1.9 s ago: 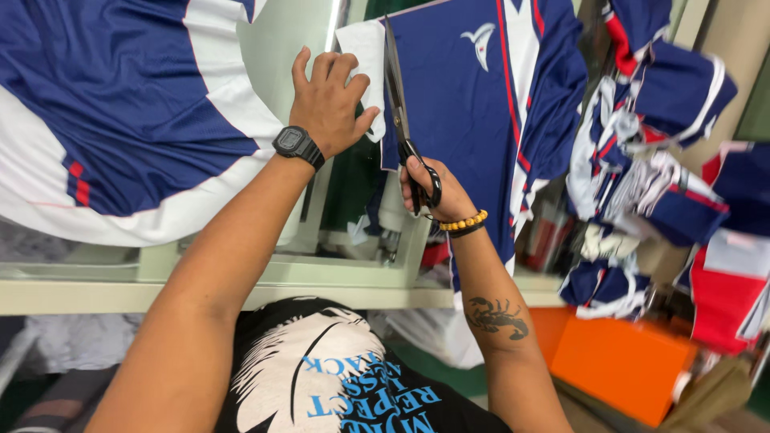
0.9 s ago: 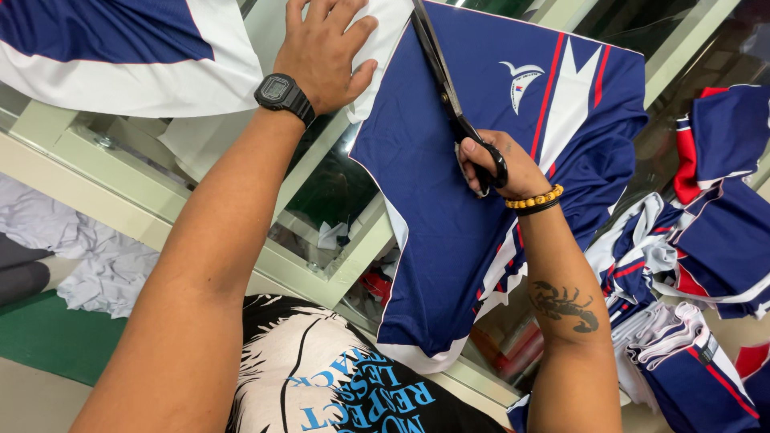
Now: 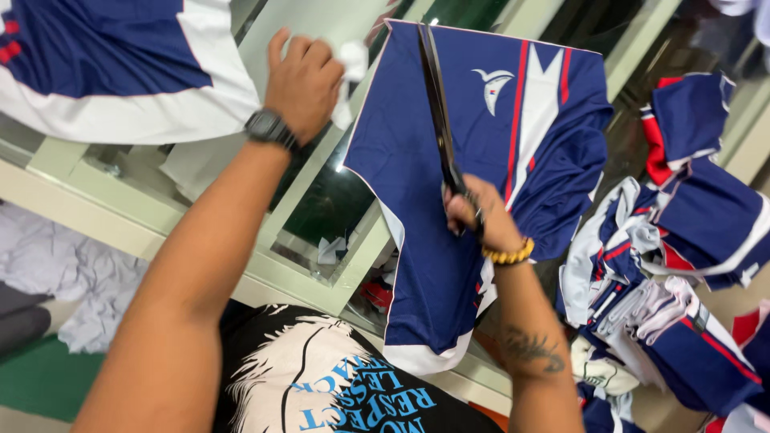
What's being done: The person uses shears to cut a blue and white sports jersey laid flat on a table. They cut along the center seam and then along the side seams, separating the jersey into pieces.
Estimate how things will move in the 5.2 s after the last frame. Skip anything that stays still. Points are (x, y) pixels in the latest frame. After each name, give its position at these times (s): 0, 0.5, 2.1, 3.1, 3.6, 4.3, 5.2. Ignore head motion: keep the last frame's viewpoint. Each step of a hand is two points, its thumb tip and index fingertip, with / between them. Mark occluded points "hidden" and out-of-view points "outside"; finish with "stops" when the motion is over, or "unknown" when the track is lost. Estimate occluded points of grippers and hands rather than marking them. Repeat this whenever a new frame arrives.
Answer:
black-handled shears: (446, 150) (436, 306) outside (516, 265) (467, 311) (235, 327) (201, 277)
navy jersey panel with red-white stripe and sailboat logo: (479, 162) (479, 162) (393, 53) (439, 126) (424, 164) (345, 159) (294, 167)
right hand: (452, 202)/(450, 204) (415, 327)/(436, 334) (749, 175)/outside (489, 286)/(515, 295) (422, 306)/(449, 315) (152, 356)/(186, 339) (140, 306)/(149, 305)

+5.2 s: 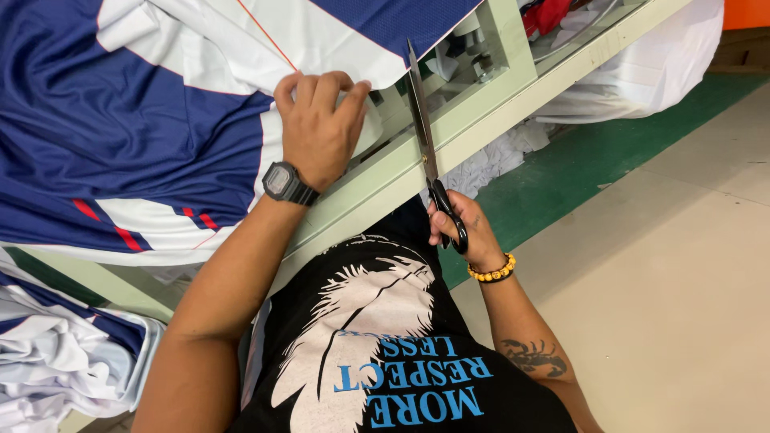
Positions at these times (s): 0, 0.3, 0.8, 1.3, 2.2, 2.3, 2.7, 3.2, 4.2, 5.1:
black-handled shears: (430, 166) (428, 156) (425, 148) (423, 149) (445, 132) (450, 123) (454, 105) (455, 100) (449, 110) (432, 98)
navy jersey panel with red-white stripe and sailboat logo: (349, 26) (354, 34) (358, 31) (358, 31) outside outside outside outside outside outside
left hand: (359, 108)/(363, 89) (353, 101)/(360, 97) (356, 96)/(358, 96) (355, 95)/(356, 96) (349, 92)/(346, 97) (348, 90)/(346, 95) (343, 90)/(339, 98) (337, 99)/(335, 109) (333, 114)/(333, 120) (337, 113)/(337, 116)
right hand: (434, 215)/(430, 212) (435, 204)/(429, 203) (434, 196)/(426, 197) (428, 195)/(425, 200) (474, 172)/(467, 179) (484, 162)/(479, 170) (488, 146)/(493, 147) (489, 137)/(492, 136) (481, 146)/(487, 144) (465, 131)/(475, 132)

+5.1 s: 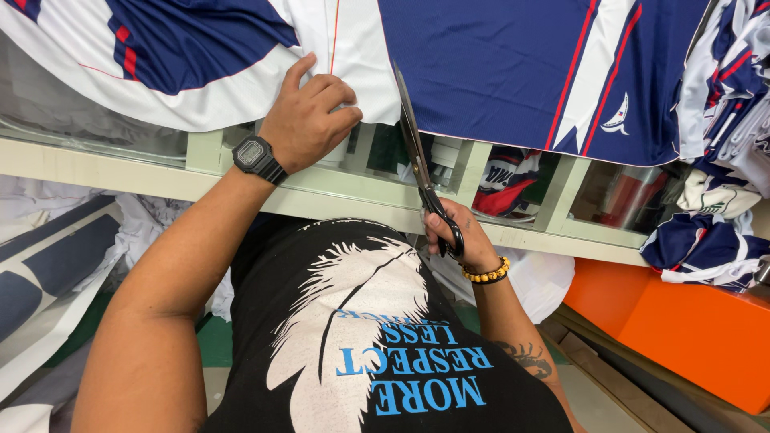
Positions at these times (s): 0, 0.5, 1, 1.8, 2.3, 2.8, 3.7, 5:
black-handled shears: (422, 174) (420, 156) (416, 145) (406, 117) (402, 88) (399, 73) (398, 65) (389, 30)
navy jersey panel with red-white stripe and sailboat logo: (505, 66) (511, 52) (511, 43) (495, 22) outside outside outside outside
right hand: (428, 215)/(429, 225) (427, 197)/(426, 209) (428, 190)/(425, 202) (411, 162)/(414, 179) (413, 128)/(409, 151) (410, 111)/(406, 139) (413, 102)/(406, 130) (396, 55)/(390, 96)

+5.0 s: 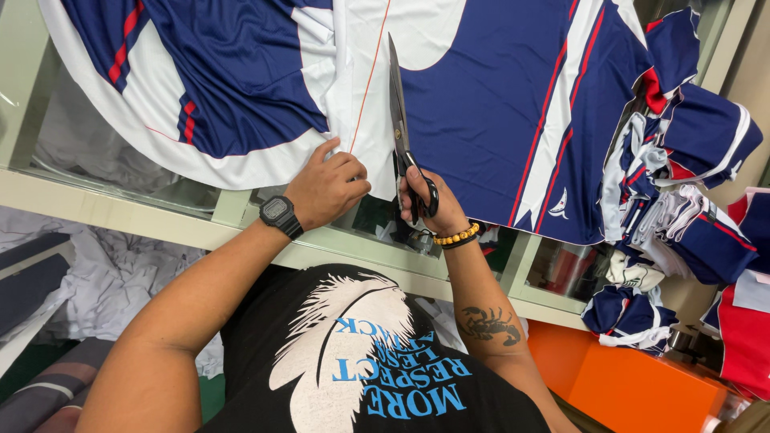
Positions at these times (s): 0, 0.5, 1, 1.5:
black-handled shears: (402, 137) (425, 186) (470, 183) (564, 257)
navy jersey panel with red-white stripe and sailboat logo: (487, 106) (515, 97) (536, 80) (511, 168)
left hand: (365, 191)/(363, 190) (353, 56)/(350, 57) (397, 84)/(409, 54) (477, 128)/(489, 96)
right hand: (407, 156)/(395, 182) (427, 223)/(425, 231) (453, 215)/(483, 208) (535, 273)/(557, 279)

